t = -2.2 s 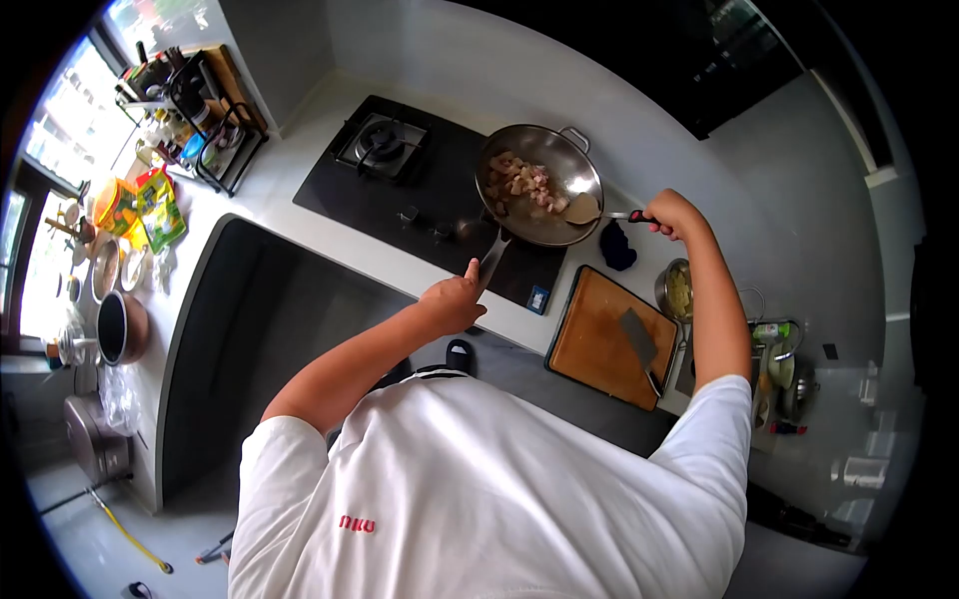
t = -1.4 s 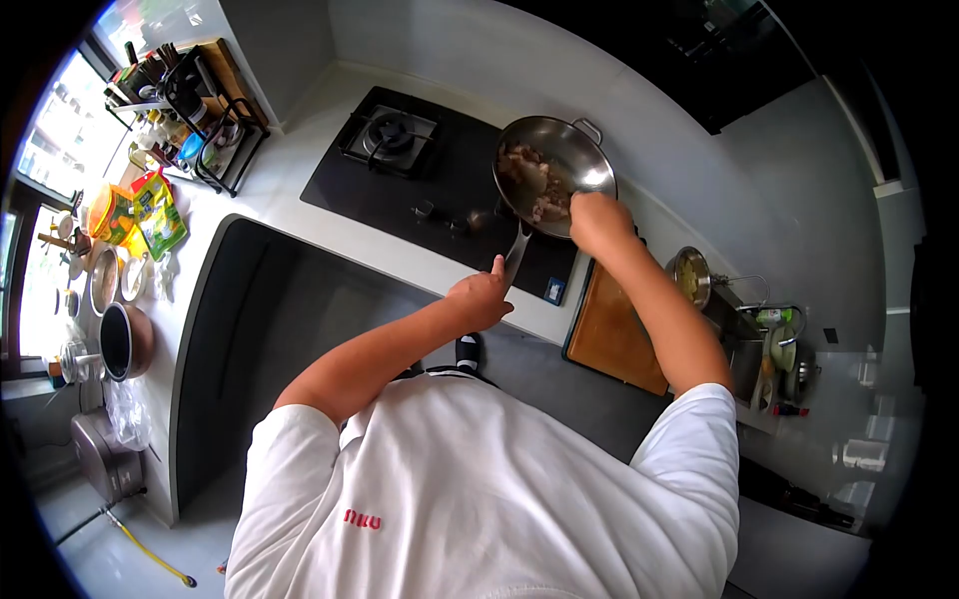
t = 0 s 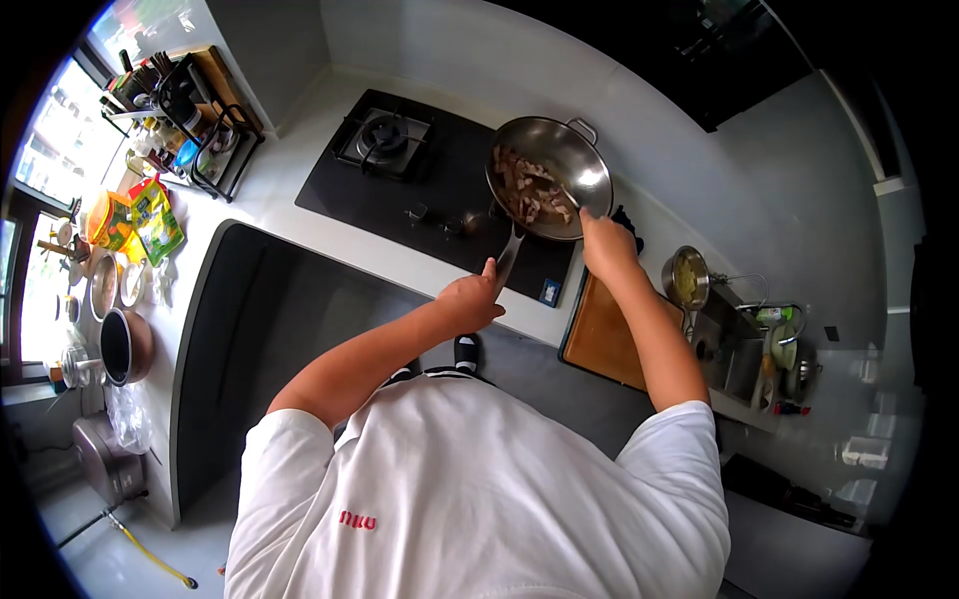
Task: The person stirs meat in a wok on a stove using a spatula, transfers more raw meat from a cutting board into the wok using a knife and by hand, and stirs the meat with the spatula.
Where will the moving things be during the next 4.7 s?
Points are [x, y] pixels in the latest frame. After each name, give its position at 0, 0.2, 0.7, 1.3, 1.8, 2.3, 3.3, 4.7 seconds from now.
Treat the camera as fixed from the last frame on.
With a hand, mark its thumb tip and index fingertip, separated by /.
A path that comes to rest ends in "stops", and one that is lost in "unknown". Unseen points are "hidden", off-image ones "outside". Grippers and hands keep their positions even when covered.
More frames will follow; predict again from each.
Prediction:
metal spatula with black and red handle: [571, 199] [587, 216] [588, 213] [588, 187] [590, 218] [591, 207] [611, 191] [603, 155]
chopped meat pieces: [530, 189] [534, 184] [540, 177] [547, 185] [550, 185] [550, 187] [541, 176] [524, 171]
right hand: [597, 238]/[587, 213] [625, 250]/[610, 223] [616, 223]/[607, 209] [602, 213]/[601, 198] [604, 245]/[606, 230] [609, 237]/[609, 226] [642, 207]/[639, 204] [626, 168]/[625, 162]

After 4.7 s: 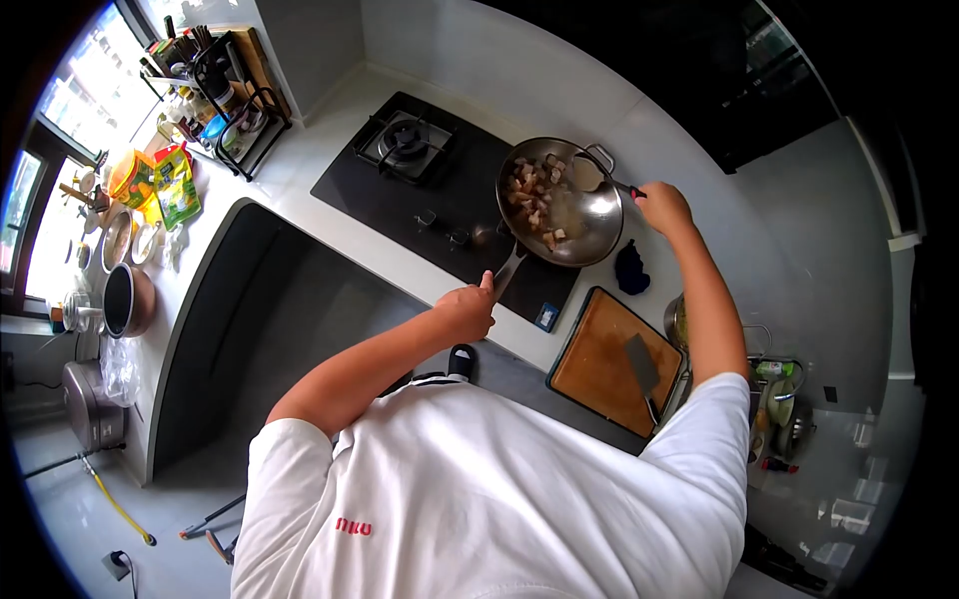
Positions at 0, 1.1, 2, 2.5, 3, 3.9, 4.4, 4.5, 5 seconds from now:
metal spatula with black and red handle: [616, 184] [602, 246] [597, 203] [577, 235] [623, 194] [585, 246] [603, 241] [605, 223] [606, 188]
chopped meat pieces: [535, 192] [548, 198] [538, 191] [534, 185] [547, 190] [557, 210] [556, 203] [554, 198] [546, 196]
right hand: [637, 200]/[637, 194] [632, 278]/[624, 259] [631, 215]/[630, 217] [597, 237]/[597, 243] [648, 211]/[647, 204] [618, 294]/[600, 263] [633, 275]/[620, 258] [636, 260]/[625, 241] [629, 203]/[629, 200]

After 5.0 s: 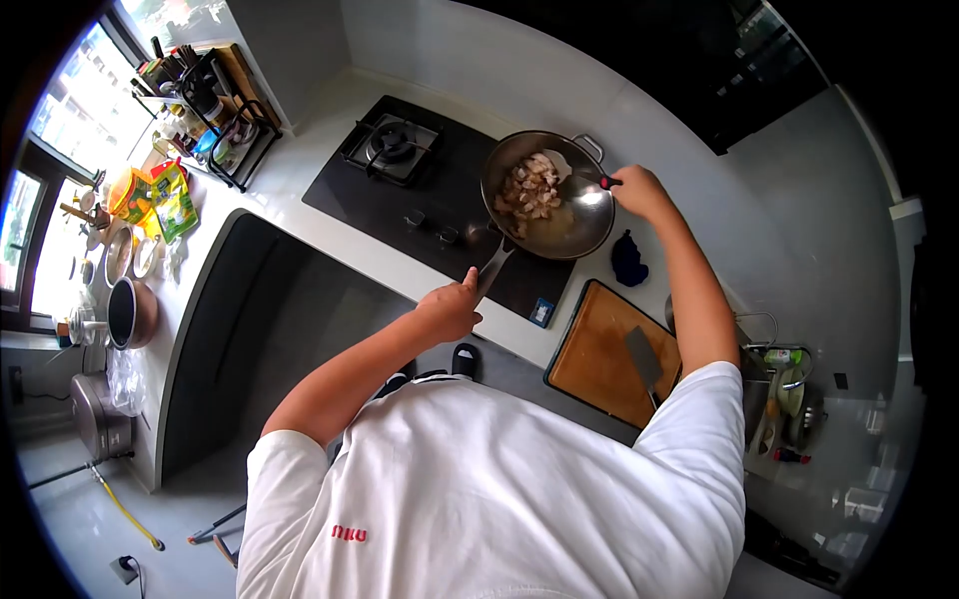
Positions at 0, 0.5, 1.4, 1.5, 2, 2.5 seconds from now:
metal spatula with black and red handle: [592, 177] [570, 208] [567, 177] [569, 196] [590, 231] [576, 233]
chopped meat pieces: [530, 189] [526, 195] [529, 203] [528, 206] [537, 203] [552, 203]
right hand: [616, 190]/[617, 188] [593, 241]/[589, 221] [604, 192]/[590, 179] [609, 219]/[594, 204] [625, 276]/[616, 249] [604, 243]/[589, 234]

